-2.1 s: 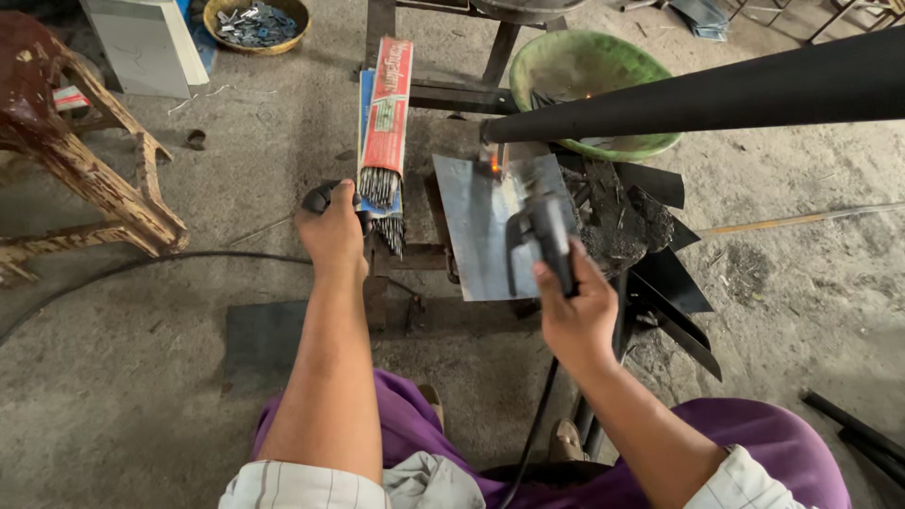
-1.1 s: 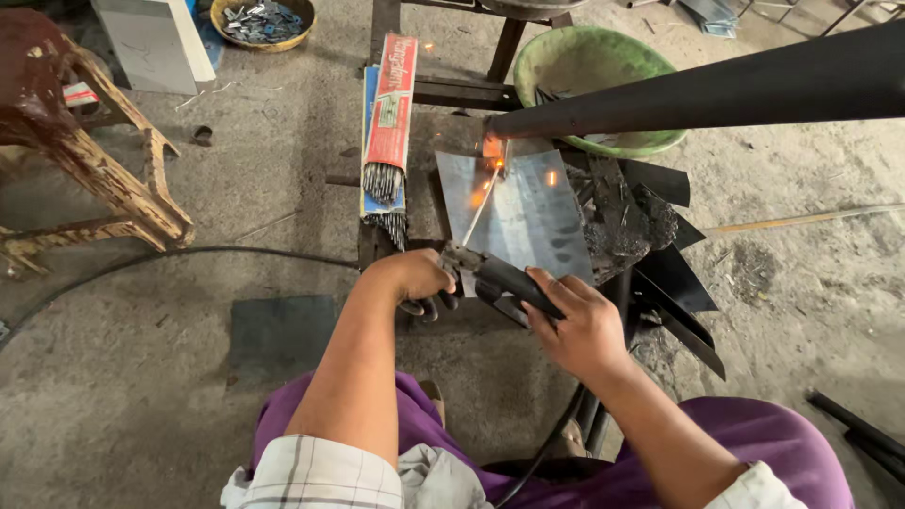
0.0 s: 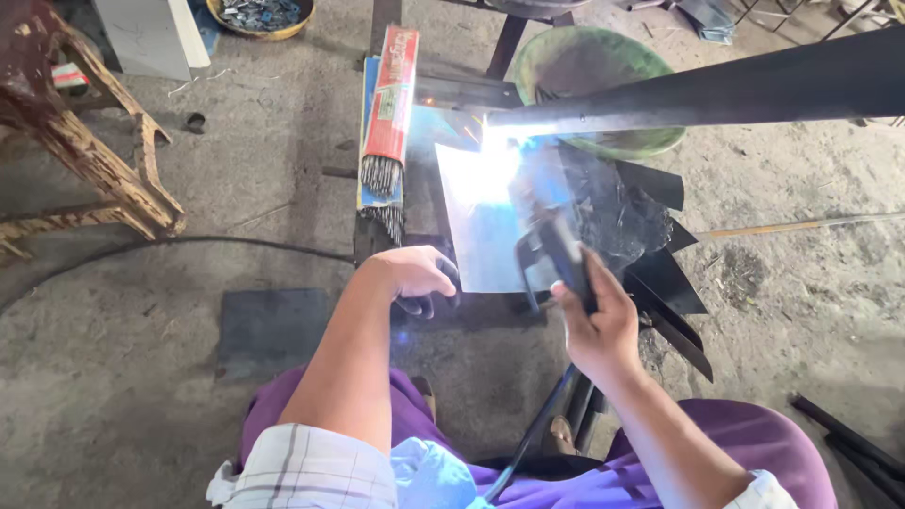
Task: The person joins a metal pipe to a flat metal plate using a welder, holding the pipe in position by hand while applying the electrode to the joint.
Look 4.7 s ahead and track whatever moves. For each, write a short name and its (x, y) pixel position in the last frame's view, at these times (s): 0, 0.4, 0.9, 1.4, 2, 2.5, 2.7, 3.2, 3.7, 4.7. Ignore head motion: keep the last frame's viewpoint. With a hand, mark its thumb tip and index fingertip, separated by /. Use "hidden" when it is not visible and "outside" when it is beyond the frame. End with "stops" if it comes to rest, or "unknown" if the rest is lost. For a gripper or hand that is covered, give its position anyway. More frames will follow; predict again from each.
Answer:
black electrode holder with welding rod: (557, 252) (499, 263) (503, 261) (502, 258) (509, 251) (502, 253) (501, 252) (510, 242) stops
left hand: (449, 295)/(454, 298) (449, 291)/(444, 283) (449, 289)/(451, 290) (443, 285)/(449, 281) (437, 290)/(433, 293) stops
right hand: (562, 286)/(579, 244) (522, 293)/(527, 251) (528, 293)/(530, 249) (522, 287)/(526, 248) (524, 282)/(531, 239) (519, 283)/(523, 241) (518, 281)/(523, 241) (522, 276)/(533, 234) stops

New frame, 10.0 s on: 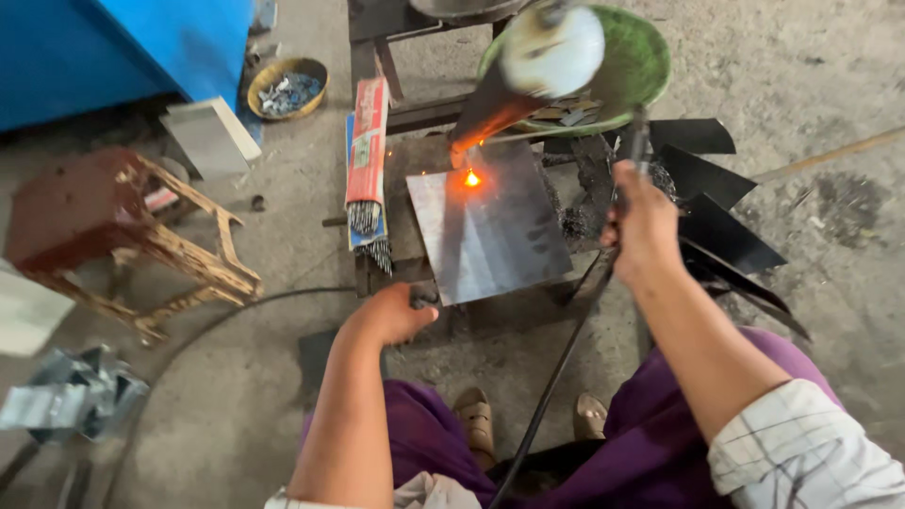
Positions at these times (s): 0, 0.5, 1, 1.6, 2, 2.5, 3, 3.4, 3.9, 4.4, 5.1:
black electrode holder with welding rod: (633, 170) (584, 177) (589, 191) (587, 187) (571, 182) stops
right hand: (625, 166)/(618, 184) (554, 205)/(582, 191) (570, 195)/(570, 211) (560, 214)/(581, 189) (546, 218)/(571, 199) (551, 215)/(574, 195) (550, 218)/(573, 202) (554, 213)/(575, 197) (558, 215)/(576, 198) (556, 220)/(574, 203) (557, 222)/(577, 206)

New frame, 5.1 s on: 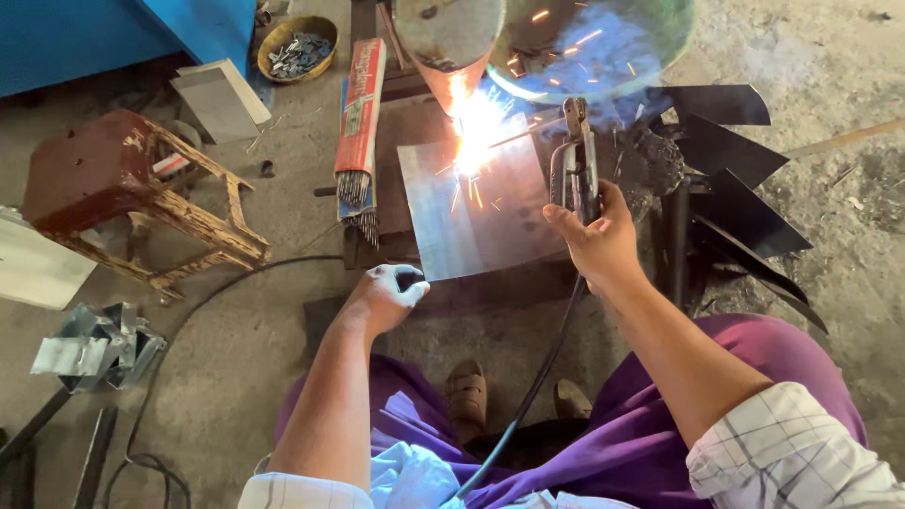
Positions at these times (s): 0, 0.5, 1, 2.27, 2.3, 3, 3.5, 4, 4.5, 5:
black electrode holder with welding rod: (578, 167) (517, 205) (458, 223) (453, 214) (453, 215) (458, 212) (558, 188) (707, 189) (812, 160) (620, 164)
dark metal pipe: (452, 49) (452, 49) (452, 49) (452, 49) (452, 49) (452, 49) (452, 49) (458, 67) outside (284, 153)
flat steel plate: (477, 199) (477, 199) (477, 199) (477, 199) (477, 199) (477, 199) (477, 199) (484, 202) (566, 160) (490, 35)
small black cloth pad: (407, 279) (415, 276) (422, 278) (409, 279) (408, 279) (406, 279) (326, 236) (305, 206) (280, 170) (249, 123)
left hand: (426, 284)/(422, 278) (431, 288)/(425, 282) (437, 298)/(430, 283) (420, 294)/(419, 273) (420, 294)/(418, 273) (420, 293)/(419, 274) (352, 230)/(346, 216) (490, 113)/(479, 58) outside (279, 129)/(244, 120)
right hand: (552, 211)/(578, 192) (511, 259)/(543, 190) (479, 275)/(475, 209) (471, 273)/(471, 203) (471, 273)/(471, 203) (471, 272)/(479, 199) (531, 239)/(581, 167) (716, 161)/(694, 173) (823, 160)/(793, 148) (587, 232)/(655, 138)

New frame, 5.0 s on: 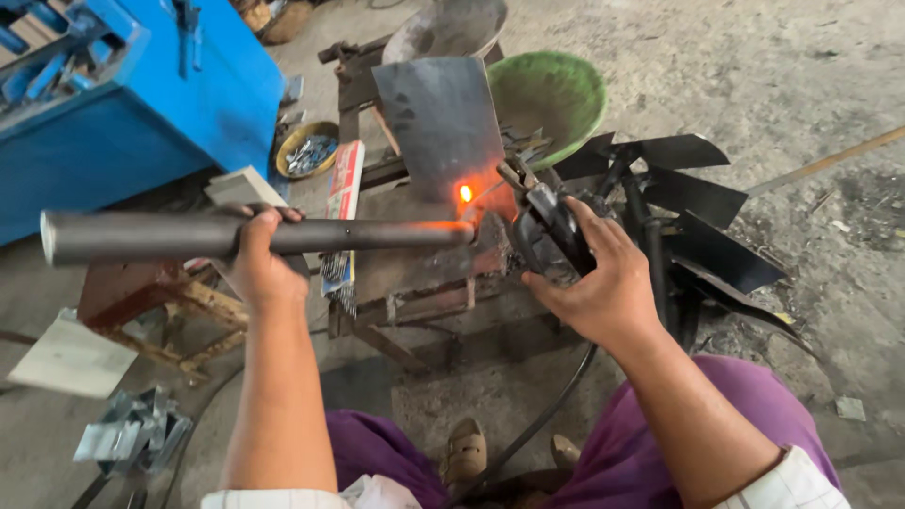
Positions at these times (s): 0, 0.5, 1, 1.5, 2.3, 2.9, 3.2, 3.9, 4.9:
black electrode holder with welding rod: (549, 219) (532, 233) (535, 233) (489, 276) (533, 236) (526, 229) stops
dark metal pipe: (269, 236) (276, 296) (282, 298) (271, 299) (274, 294) (272, 300) (275, 299) (277, 297) (283, 299)
flat steel plate: (441, 127) (423, 138) (418, 135) (428, 142) (424, 147) (420, 148) (424, 149) stops
small black cloth pad: (247, 215) (258, 284) (255, 289) (254, 286) (251, 283) (252, 289) stops
left hand: (271, 217)/(244, 212) (276, 287)/(254, 281) (272, 290)/(251, 287) (276, 289)/(252, 283) (275, 284)/(257, 280) (273, 287)/(252, 283) (275, 288)/(254, 283) (275, 288)/(254, 286) (278, 288)/(267, 283)
right hand: (531, 278)/(573, 195) (516, 285)/(551, 217) (516, 283)/(552, 217) (501, 314)/(501, 250) (512, 283)/(547, 223) (506, 284)/(546, 223) (507, 284)/(545, 222) (506, 284)/(543, 224) (506, 291)/(542, 229)

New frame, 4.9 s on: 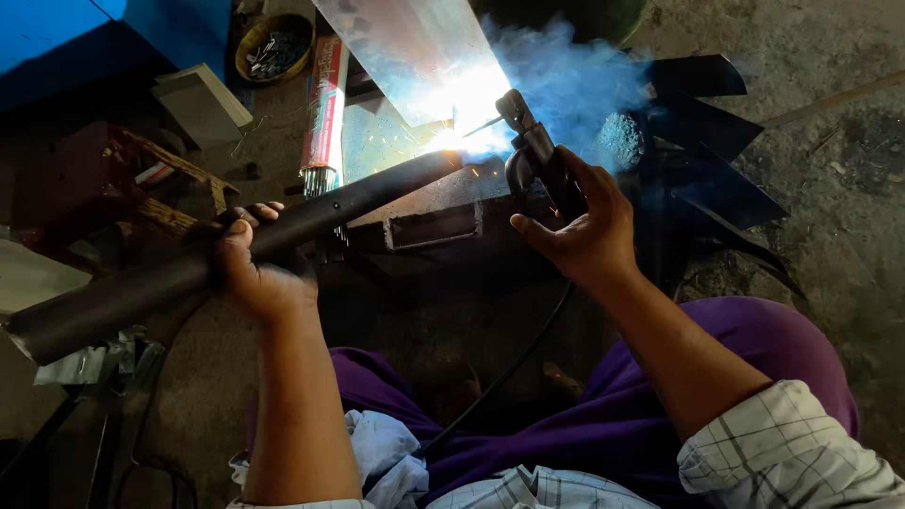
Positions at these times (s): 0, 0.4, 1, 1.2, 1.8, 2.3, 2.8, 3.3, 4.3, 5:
black electrode holder with welding rod: (542, 157) (561, 138) (544, 152) (539, 151) (537, 154) (537, 156) (537, 158) (540, 160) (546, 190) (544, 194)
dark metal pipe: (252, 246) (245, 250) (242, 251) (240, 250) (238, 256) (234, 251) (228, 231) (228, 196) (226, 117) (245, 83)
flat steel plate: (419, 49) (409, 47) (416, 52) (414, 51) (423, 55) (417, 58) (417, 60) (414, 60) (385, 58) (369, 44)
small black cloth pad: (219, 228) (210, 234) (211, 233) (210, 232) (214, 231) (216, 216) (207, 200) (204, 163) hidden hidden
left hand: (245, 229)/(231, 223) (239, 234)/(215, 232) (244, 231)/(213, 230) (246, 233)/(217, 231) (248, 228)/(215, 226) (249, 214)/(224, 217) (243, 196)/(200, 201) (235, 152)/(193, 162) (241, 76)/(221, 76) (268, 48)/(143, 49)
right hand: (517, 223)/(562, 147) (525, 206)/(580, 121) (522, 212)/(562, 136) (522, 212)/(560, 139) (521, 216)/(557, 139) (524, 218)/(557, 141) (524, 219)/(557, 142) (524, 219)/(559, 150) (525, 239)/(563, 183) (519, 244)/(561, 185)

